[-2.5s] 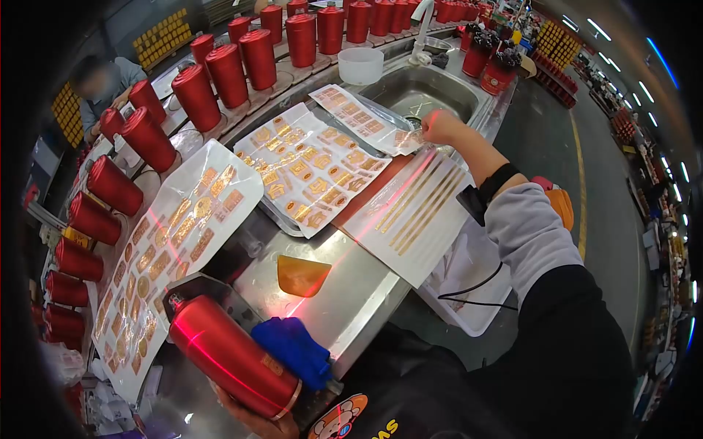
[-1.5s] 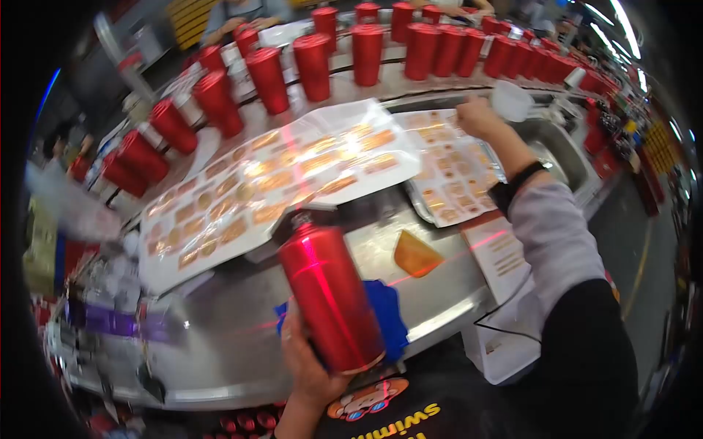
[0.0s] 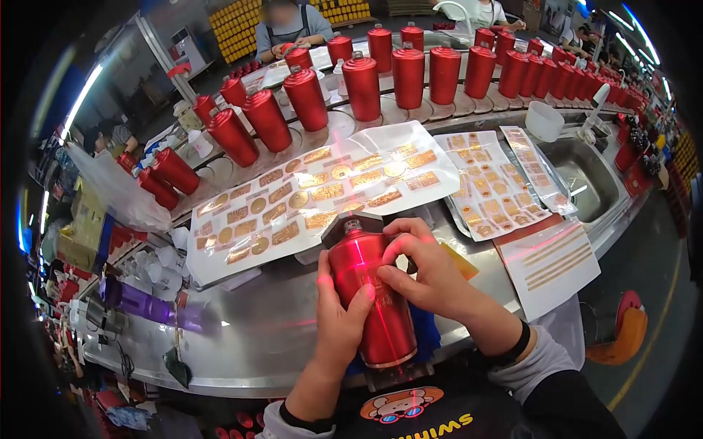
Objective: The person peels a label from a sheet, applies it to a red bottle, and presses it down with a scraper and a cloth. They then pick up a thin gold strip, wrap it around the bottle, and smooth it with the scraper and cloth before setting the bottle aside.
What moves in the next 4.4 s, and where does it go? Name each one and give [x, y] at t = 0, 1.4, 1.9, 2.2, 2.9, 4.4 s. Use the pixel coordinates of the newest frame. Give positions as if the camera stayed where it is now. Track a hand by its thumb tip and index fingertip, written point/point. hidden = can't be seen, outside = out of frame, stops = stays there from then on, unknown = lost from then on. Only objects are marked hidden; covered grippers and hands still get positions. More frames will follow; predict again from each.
dark green scraper: hidden [410, 272] [409, 268] [405, 259] [420, 319] [407, 335]
left hand: [369, 284]/[330, 252] [354, 284]/[337, 242] [360, 284]/[335, 245] [350, 266]/[337, 241] [360, 273]/[336, 240] [358, 271]/[344, 241]
right hand: [379, 275]/[389, 260] [382, 285]/[395, 264] [378, 286]/[395, 262] [375, 268]/[390, 252] [419, 309]/[414, 287] [409, 321]/[408, 305]

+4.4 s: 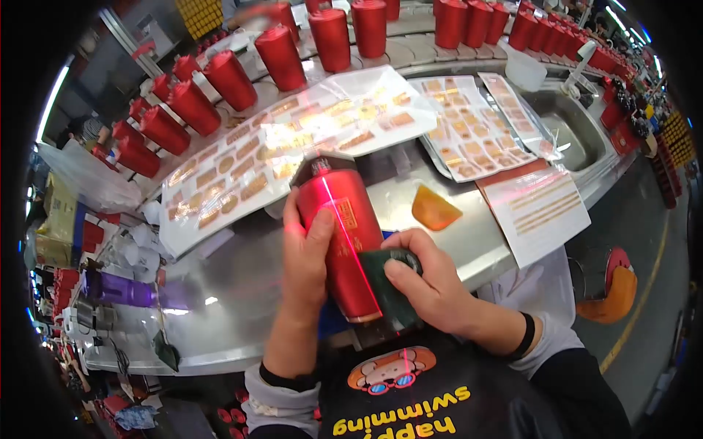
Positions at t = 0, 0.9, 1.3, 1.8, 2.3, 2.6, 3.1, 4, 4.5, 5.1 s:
red bottle: hidden hidden hidden hidden [149, 95] [149, 95] [149, 95] [149, 95] [149, 95] [322, 33]
dark green scraper: [389, 281] [391, 280] [380, 211] [379, 219] [364, 208] [354, 202] [337, 189] [352, 172] [429, 191] hidden
left hand: [327, 211]/[313, 184] [336, 222]/[304, 190] [331, 212]/[303, 188] [327, 211]/[304, 187] [331, 216]/[302, 189] [328, 214]/[304, 188] [394, 317]/[375, 259] [378, 309]/[314, 260] [366, 234]/[364, 183] [299, 185]/[326, 186]
right hand: [389, 264]/[388, 247] [390, 269]/[388, 249] [385, 248]/[350, 207] [382, 252]/[347, 214] [382, 252]/[347, 214] [384, 246]/[353, 202] [364, 200]/[360, 187] [360, 188]/[354, 175] [428, 206]/[432, 187] [323, 14]/[333, 8]

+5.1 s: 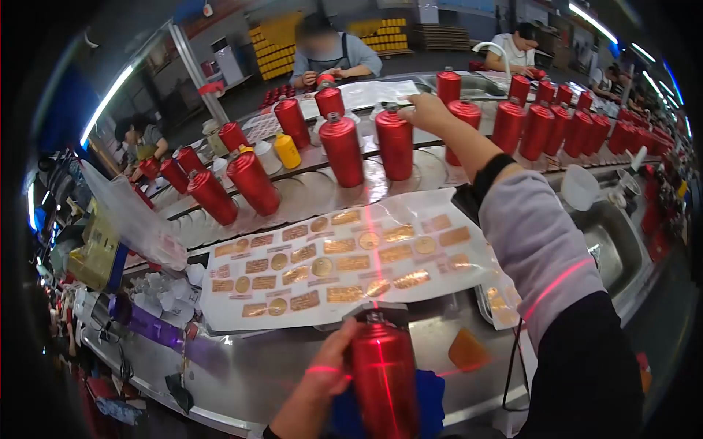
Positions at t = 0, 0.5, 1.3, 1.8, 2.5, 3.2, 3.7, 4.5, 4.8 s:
red bottle: [384, 379] [314, 435] [214, 433] [246, 419] hidden hidden hidden hidden hidden
red bottle: [395, 143] [436, 145] [533, 178] [607, 216] [308, 432] [368, 415] [385, 397] [383, 380] [379, 384]
left hand: [352, 326]/[377, 326] outside/[308, 417] [204, 430]/[200, 431] [242, 417]/[239, 421] outside/[267, 431] [348, 394]/[375, 377] [378, 424]/[351, 371] [391, 436]/[356, 389] [393, 434]/[360, 391]
right hand: [398, 118]/[408, 109] [444, 101]/[454, 92] [581, 96]/[584, 99] [642, 111]/[643, 120] [555, 311]/[545, 281] [395, 342]/[378, 342] [417, 355]/[413, 329] [549, 229]/[541, 226] [578, 235]/[569, 230]

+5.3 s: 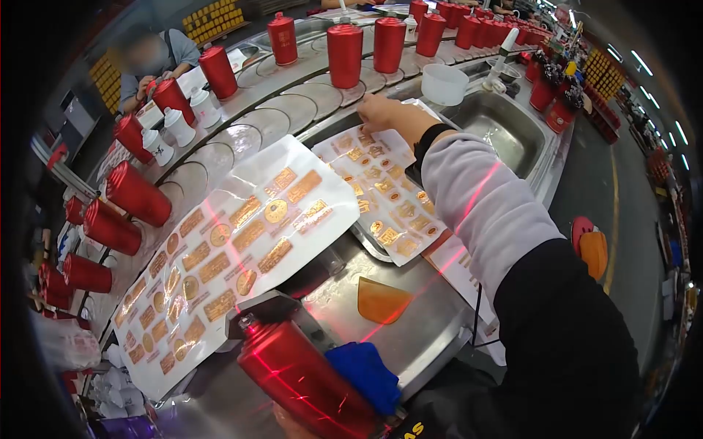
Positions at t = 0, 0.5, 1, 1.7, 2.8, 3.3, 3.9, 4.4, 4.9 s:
red bottle: [308, 382] [307, 381] [307, 380] [304, 392] [303, 399] [302, 398] [299, 395] [301, 392] [302, 390]
gold label: hidden [389, 109] [398, 124] [299, 426] [283, 390] [284, 392] [287, 389] [289, 386] [289, 384]
left hand: [337, 418]/[278, 384] [329, 418]/[289, 386] [272, 411]/[298, 377] outside/[271, 400] [300, 406]/[245, 362] [294, 406]/[246, 362] [275, 410]/[246, 363] [274, 408]/[247, 363] [268, 395]/[241, 356]
right hand: [366, 133]/[367, 123] [392, 103]/[397, 100] [393, 113]/[396, 109] [300, 413]/[303, 394] [269, 370]/[271, 356] [267, 373]/[268, 357] [302, 377]/[292, 317] [304, 387]/[296, 316] [296, 373]/[292, 318]

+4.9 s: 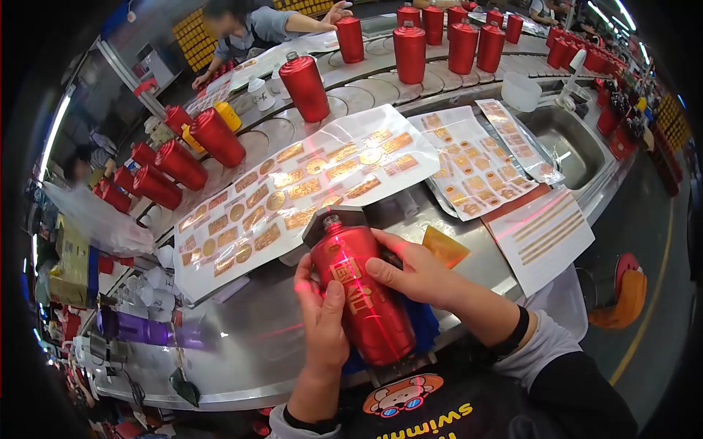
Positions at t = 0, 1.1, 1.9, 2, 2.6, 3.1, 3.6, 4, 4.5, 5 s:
dark green scraper: [390, 257] [409, 242] [412, 274] [413, 274] [420, 258] hidden hidden hidden hidden hidden
left hand: [332, 282]/[314, 252] [356, 263]/[310, 233] [366, 271]/[310, 233] [368, 271]/[310, 232] [374, 293]/[309, 245] [351, 292]/[310, 250] [350, 292]/[311, 250] [343, 282]/[310, 246] [335, 267]/[313, 239] [328, 260]/[317, 236]
right hand: [367, 265]/[369, 233] [400, 251]/[389, 223] [406, 263]/[393, 250] [407, 263]/[394, 250] [419, 271]/[404, 244] [405, 300]/[376, 279] [405, 295]/[378, 274] [405, 293]/[374, 271] [400, 288]/[354, 271] [398, 286]/[354, 271]

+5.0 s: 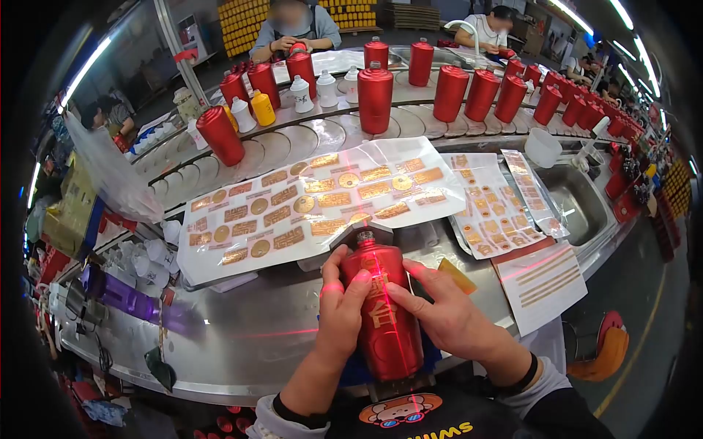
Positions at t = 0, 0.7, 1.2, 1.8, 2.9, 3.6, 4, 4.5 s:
dark green scraper: hidden [408, 253] hidden hidden hidden hidden [431, 222] [355, 233]
left hand: [362, 272]/[348, 248] [373, 275]/[348, 246] [353, 266]/[349, 245] [369, 272]/[349, 246] [364, 266]/[361, 262] [363, 273]/[350, 252] [396, 313]/[391, 271] [372, 323]/[340, 275]
right hand: [420, 308]/[388, 286] [398, 247]/[382, 233] [421, 256]/[395, 229] [425, 277]/[398, 254] [399, 247]/[381, 233] [376, 259]/[378, 249] [425, 236]/[418, 205] [374, 232]/[368, 214]

